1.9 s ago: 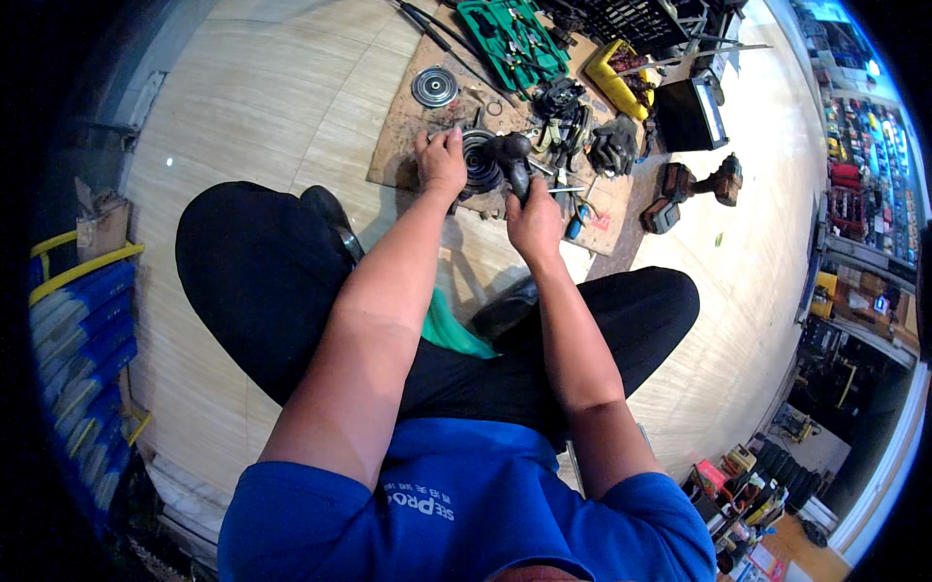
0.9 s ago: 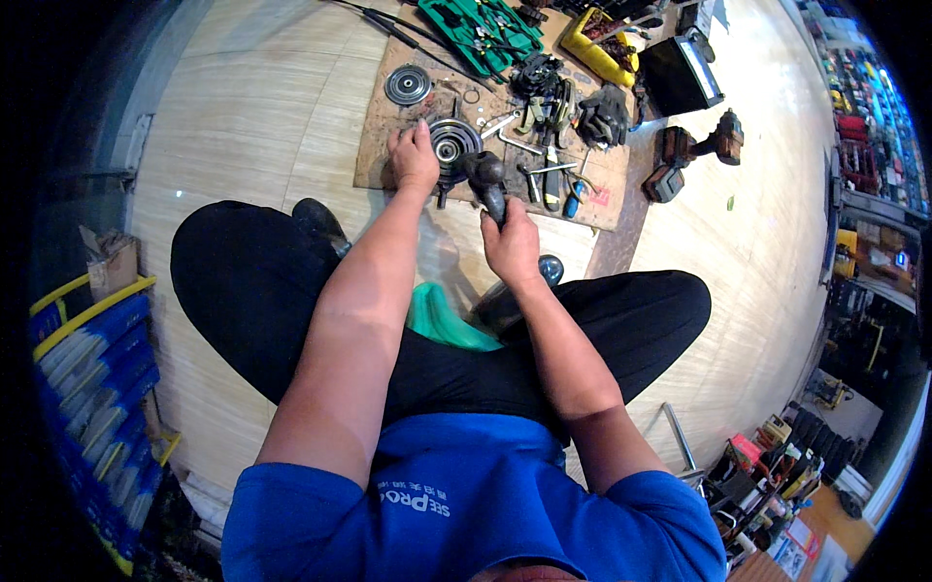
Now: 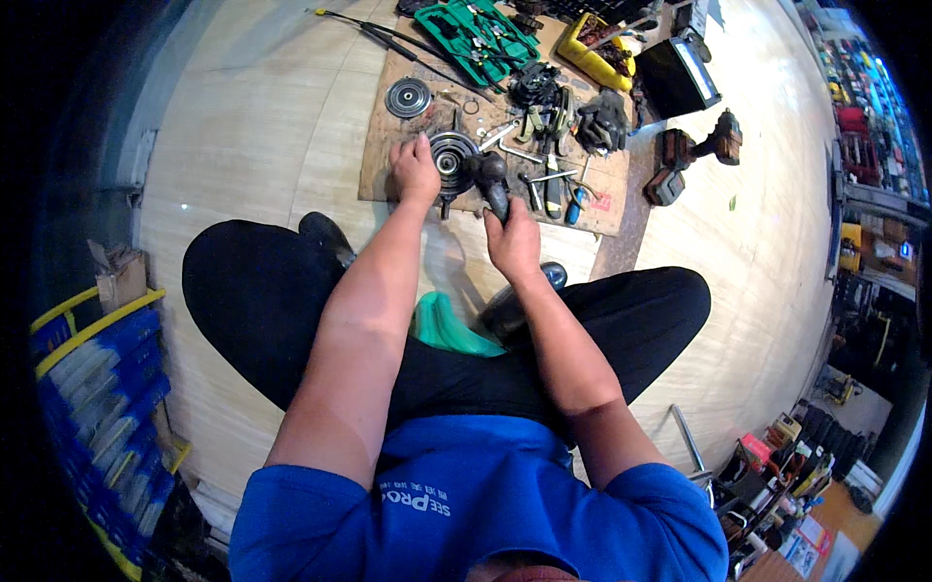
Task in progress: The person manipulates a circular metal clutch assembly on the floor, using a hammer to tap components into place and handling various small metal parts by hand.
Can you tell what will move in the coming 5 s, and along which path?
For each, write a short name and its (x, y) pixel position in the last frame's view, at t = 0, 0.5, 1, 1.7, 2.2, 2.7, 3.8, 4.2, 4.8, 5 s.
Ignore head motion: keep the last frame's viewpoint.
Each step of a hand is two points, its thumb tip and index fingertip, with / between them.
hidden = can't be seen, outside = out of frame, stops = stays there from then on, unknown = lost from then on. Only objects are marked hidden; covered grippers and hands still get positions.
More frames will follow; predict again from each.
ball-peen hammer: (495, 194) (494, 185) (490, 175) (466, 169) (494, 180) (494, 195) (481, 203) (490, 192) (487, 179) (469, 174)
right hand: (489, 213)/(503, 206) (487, 202)/(502, 194) (480, 193)/(495, 182) (461, 190)/(479, 174) (486, 200)/(500, 189) (486, 211)/(500, 200) (475, 222)/(491, 209) (484, 207)/(498, 197) (478, 196)/(491, 186) (463, 194)/(477, 184)

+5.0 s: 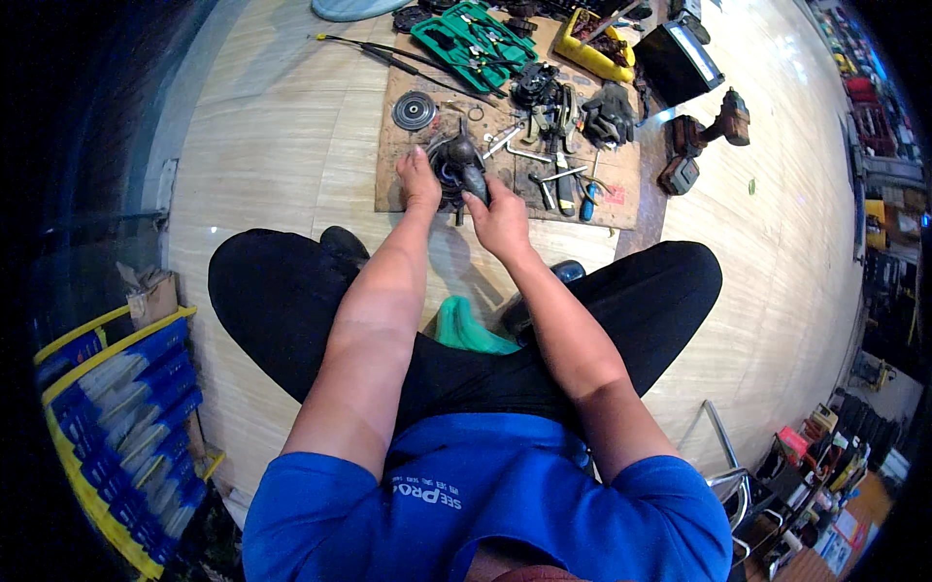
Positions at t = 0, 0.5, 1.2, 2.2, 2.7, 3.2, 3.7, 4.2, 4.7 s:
ball-peen hammer: (472, 178) (465, 184) (482, 211) (496, 191) (491, 188) (496, 168) (482, 175) (482, 178) (460, 183)
right hand: (468, 198)/(482, 187) (460, 200)/(477, 181) (472, 228)/(486, 216) (489, 207)/(503, 198) (484, 203)/(497, 194) (487, 184)/(500, 174) (476, 191)/(487, 181) (478, 194)/(489, 181) (458, 201)/(473, 186)

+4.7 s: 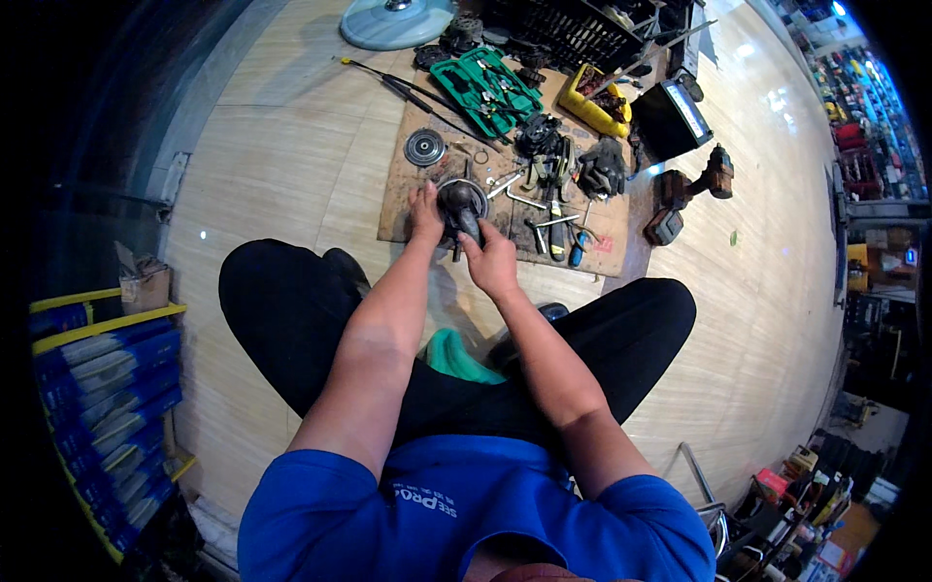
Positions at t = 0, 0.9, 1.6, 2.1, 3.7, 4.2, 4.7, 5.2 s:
ball-peen hammer: (467, 221) (478, 248) (484, 247) (502, 235) (501, 222) (489, 213) (488, 212) (519, 221)
right hand: (465, 237)/(478, 225) (472, 262)/(489, 257) (478, 261)/(493, 258) (493, 248)/(507, 241) (495, 235)/(508, 228) (480, 226)/(492, 218) (480, 226)/(493, 221) (509, 229)/(516, 233)

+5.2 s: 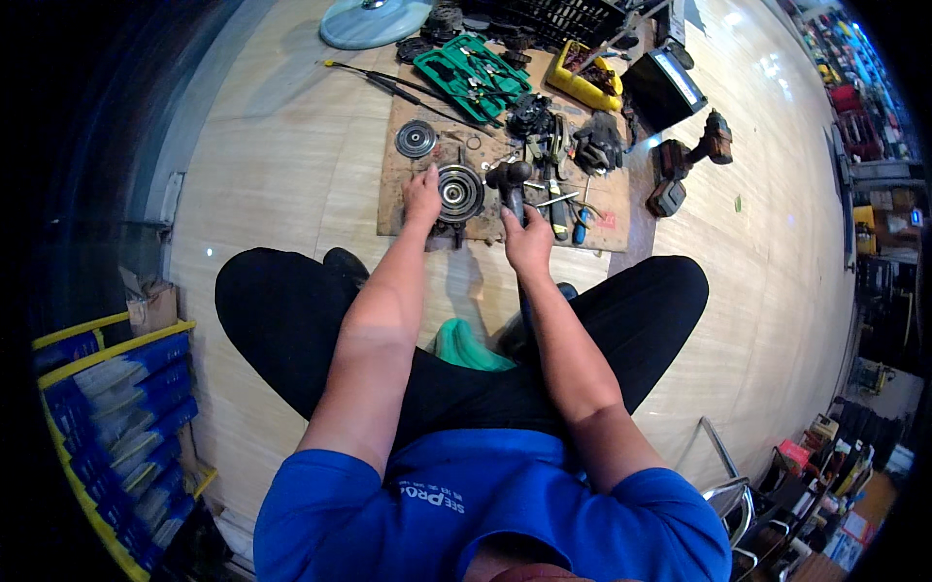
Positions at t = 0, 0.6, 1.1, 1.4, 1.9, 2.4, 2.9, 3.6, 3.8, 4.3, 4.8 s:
ball-peen hammer: (514, 201) (516, 198) (505, 200) (506, 203) (498, 208) (494, 213) (492, 225) (483, 228) (480, 226) (471, 227) (485, 197)
right hand: (504, 210)/(513, 213) (506, 210)/(514, 214) (497, 213)/(508, 213) (498, 217)/(510, 214) (490, 225)/(502, 220) (489, 227)/(501, 221) (486, 237)/(499, 230) (479, 243)/(492, 235) (474, 241)/(487, 232) (466, 241)/(478, 235) (477, 211)/(493, 206)

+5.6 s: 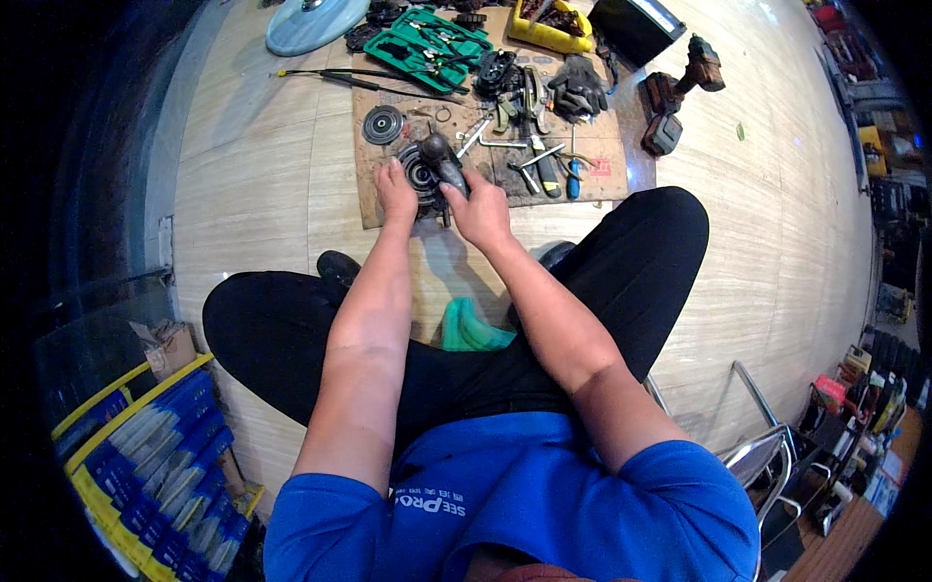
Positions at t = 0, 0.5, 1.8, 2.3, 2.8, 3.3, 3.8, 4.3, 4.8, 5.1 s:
ball-peen hammer: (450, 173) (445, 175) (695, 226) (695, 191) (682, 217) (649, 240) (597, 200) (601, 204) (610, 188) (585, 191)
metal deep socket: hidden hidden hidden (518, 179) (528, 183) (499, 237) (389, 196) (388, 182) (386, 176) (394, 175)
left hand: (395, 160)/(395, 161) (395, 160)/(394, 161) (515, 190)/(514, 187) (524, 188)/(516, 175) (532, 196)/(529, 162) (516, 253)/(504, 224) (387, 185)/(393, 182) (386, 176)/(388, 157) (398, 179)/(394, 171) (407, 182)/(401, 171)
right hand: (444, 186)/(459, 177) (442, 190)/(457, 182) (714, 202)/(697, 204) (710, 190)/(688, 193) (694, 198)/(675, 207) (658, 209)/(640, 217) (596, 187)/(585, 196) (597, 188)/(588, 197) (595, 193)/(593, 182) (567, 197)/(568, 179)

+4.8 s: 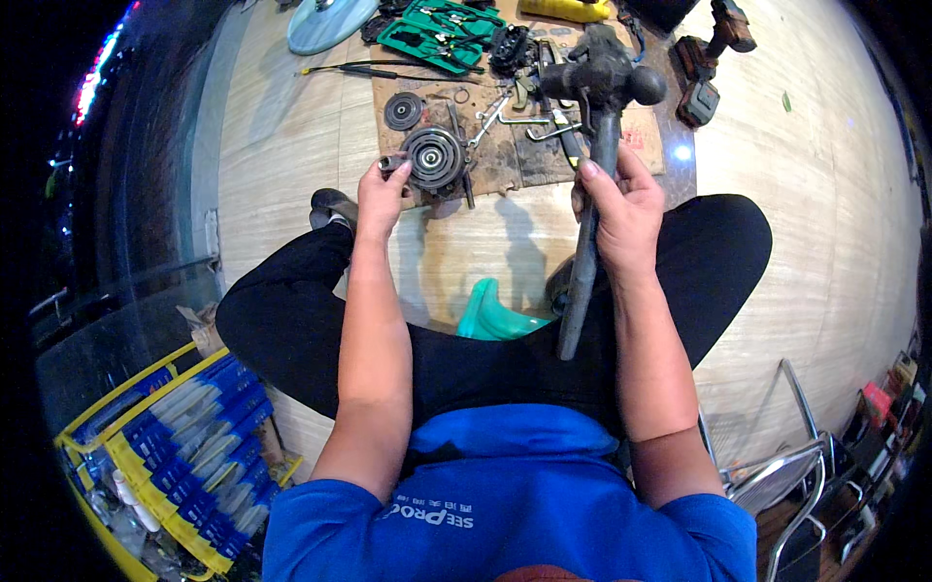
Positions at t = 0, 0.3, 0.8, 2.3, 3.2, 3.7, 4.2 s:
ball-peen hammer: (601, 157) (575, 163) (538, 151) (438, 181) (519, 139) stops
metal deep socket: (395, 163) (406, 161) (417, 164) hidden (397, 157) (405, 157) (406, 162)
left hand: (406, 165)/(403, 157) (419, 166)/(413, 157) (427, 170)/(422, 156) (424, 175)/(421, 162) (400, 156)/(384, 140) (419, 162)/(401, 147) (397, 158)/(403, 149)
right hand: (582, 163)/(582, 153) (552, 171)/(558, 151) (513, 168)/(529, 144) (443, 203)/(458, 185) (500, 153)/(522, 145) stops

